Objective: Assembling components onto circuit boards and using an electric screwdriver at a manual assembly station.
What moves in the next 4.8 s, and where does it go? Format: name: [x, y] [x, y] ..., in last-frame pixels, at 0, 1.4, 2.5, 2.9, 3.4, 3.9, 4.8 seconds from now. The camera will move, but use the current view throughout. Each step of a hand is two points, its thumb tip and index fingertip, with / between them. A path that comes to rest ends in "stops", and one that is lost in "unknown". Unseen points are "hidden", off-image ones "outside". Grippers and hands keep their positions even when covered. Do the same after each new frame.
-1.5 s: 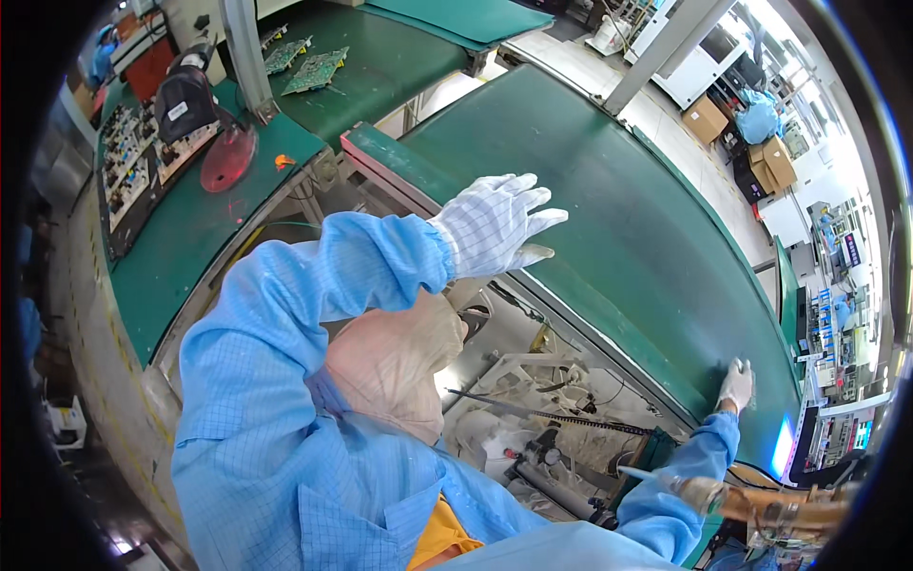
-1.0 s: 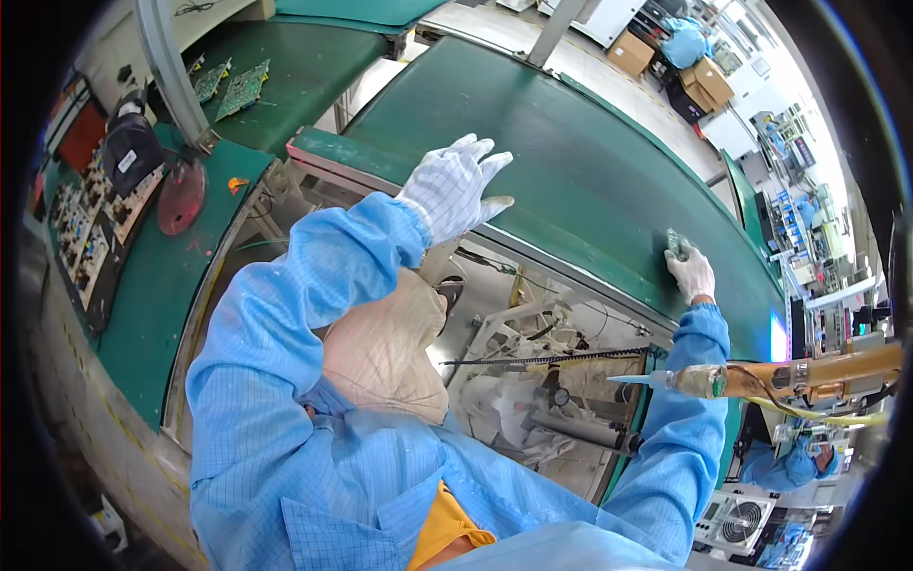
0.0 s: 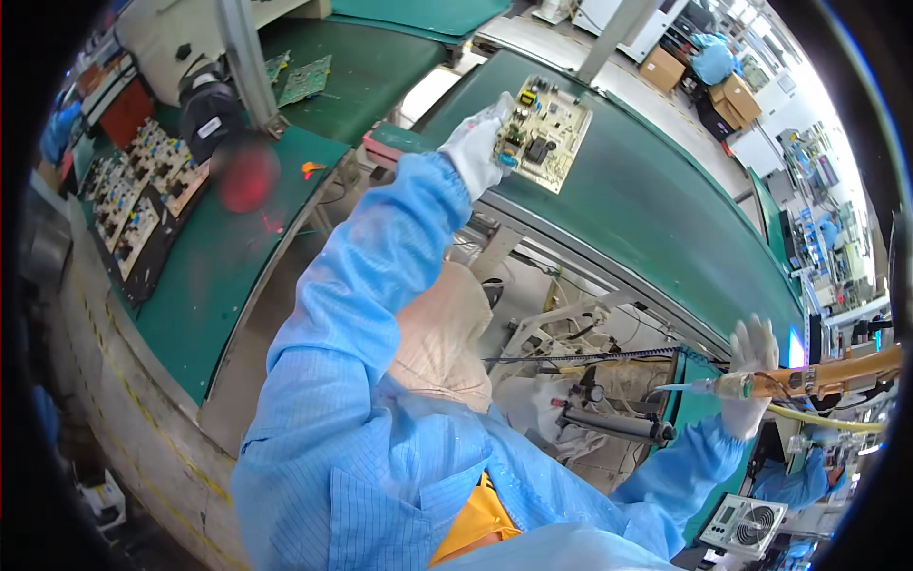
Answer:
cream circuit board with green underside: [544, 134] [249, 220] [268, 216] [351, 264] [432, 327] [503, 317] [535, 325]
glue dispenser with blue nozzle: [778, 383] [786, 330] [785, 322] [772, 277] [764, 271] [743, 260] [733, 281]
left hand: [532, 128]/[511, 103] [223, 219]/[232, 194] [242, 220]/[250, 194] [390, 226]/[419, 193] [485, 282]/[508, 240] [510, 328]/[523, 267] [525, 336]/[531, 274]
right hand: [767, 353]/[763, 322] [785, 325]/[774, 287] [780, 312]/[771, 267] [760, 260]/[757, 210] [758, 252]/[734, 190] [744, 237]/[714, 179] [773, 267]/[726, 228]

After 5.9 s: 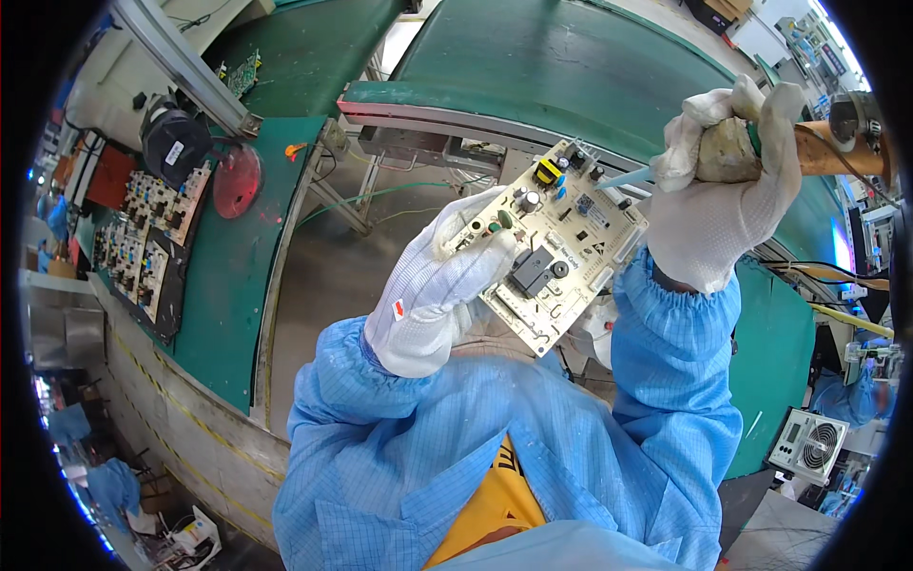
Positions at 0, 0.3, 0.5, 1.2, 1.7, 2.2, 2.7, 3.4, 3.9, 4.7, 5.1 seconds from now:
cream circuit board with green underside: [553, 246] [553, 250] [551, 251] [530, 235] [428, 156] [294, 45] [262, 76] stops
glue dispenser with blue nozzle: [778, 150] [772, 147] [771, 146] [777, 159] [790, 177] [837, 260] hidden hidden hidden hidden hidden
cream circuit board with green underside: [180, 203] [180, 203] [180, 203] [180, 203] [180, 203] [180, 203] [180, 203] [203, 194] [200, 224] [228, 241] [248, 236]
left hand: [510, 244]/[511, 198] [505, 244]/[515, 206] [501, 242]/[512, 204] [470, 218]/[491, 191] [421, 157]/[436, 123] [322, 61]/[302, 43] [423, 194]/[425, 154] [181, 204]/[176, 210] [174, 231]/[169, 233] [205, 247]/[182, 243] [213, 245]/[190, 240]
right hand: [785, 123]/[725, 94] [779, 113]/[719, 97] [780, 111]/[721, 101] [792, 120]/[737, 107] [820, 171]/[777, 121] [829, 259]/[844, 251] [446, 242]/[474, 176] [376, 271]/[378, 258] [354, 277]/[352, 268] [281, 212]/[287, 233] [297, 213]/[297, 230]

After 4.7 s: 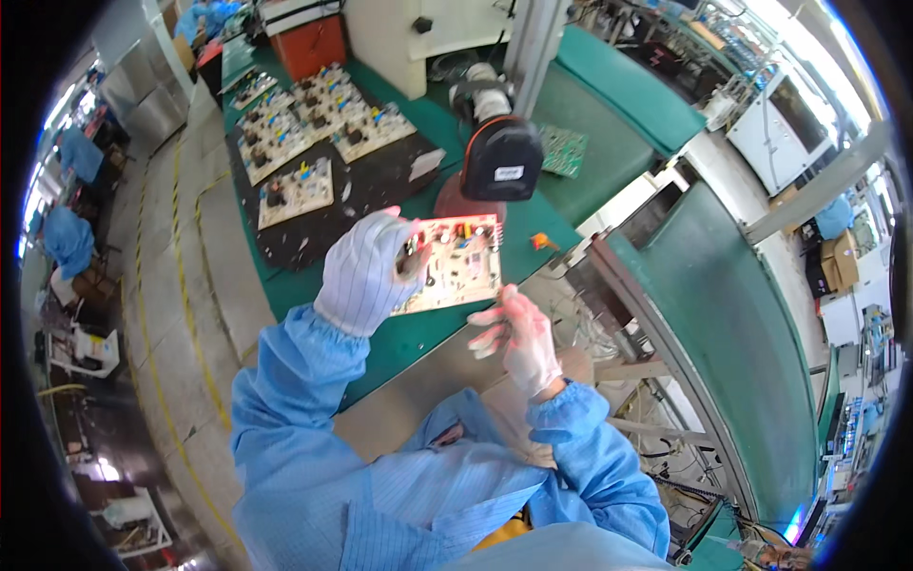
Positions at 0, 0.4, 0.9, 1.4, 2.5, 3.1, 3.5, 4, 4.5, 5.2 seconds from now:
cream circuit board with green underside: [447, 264] [459, 271] [480, 294] [478, 314] [476, 318] [479, 326] [467, 329] [458, 309] [464, 308] [463, 255]
left hand: [420, 247]/[410, 227] [431, 255]/[424, 236] [449, 288]/[453, 244] [454, 324]/[468, 267] [453, 333]/[464, 265] [455, 339]/[475, 275] [453, 335]/[471, 273] [437, 289]/[450, 250] [440, 302]/[457, 254] [421, 227]/[432, 216]
right hand: [514, 290]/[488, 297] [520, 299]/[497, 302] [532, 327]/[509, 328] [520, 348]/[511, 342] [524, 348]/[502, 345] [526, 361]/[512, 353] [504, 377]/[498, 373] [516, 348]/[499, 347] [513, 351]/[502, 348] [528, 333]/[508, 337]

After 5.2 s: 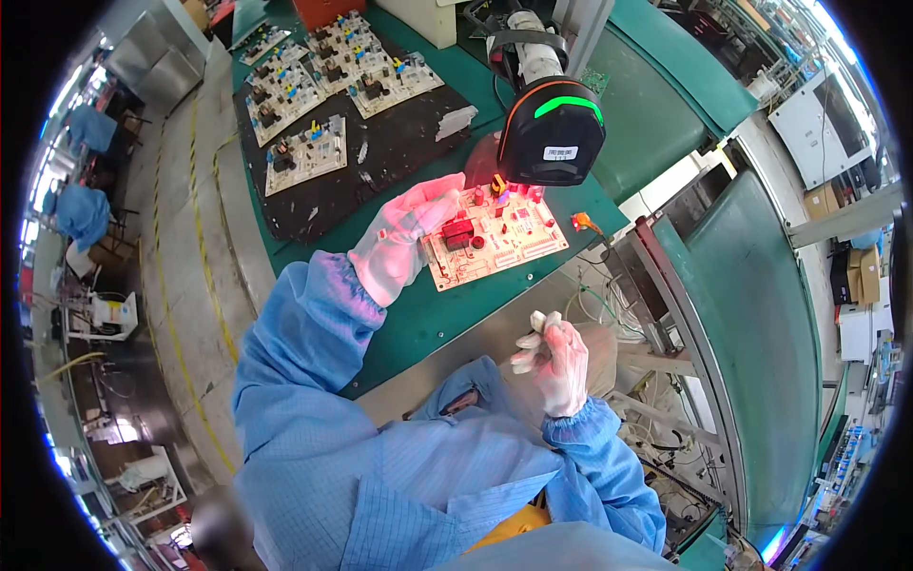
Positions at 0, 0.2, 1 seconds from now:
cream circuit board with green underside: [492, 233] [501, 231] [493, 318]
left hand: [444, 200]/[459, 183] [450, 193]/[466, 179] [456, 313]/[493, 262]
right hand: [558, 323]/[535, 323] [558, 327]/[536, 327] [534, 336]/[542, 317]

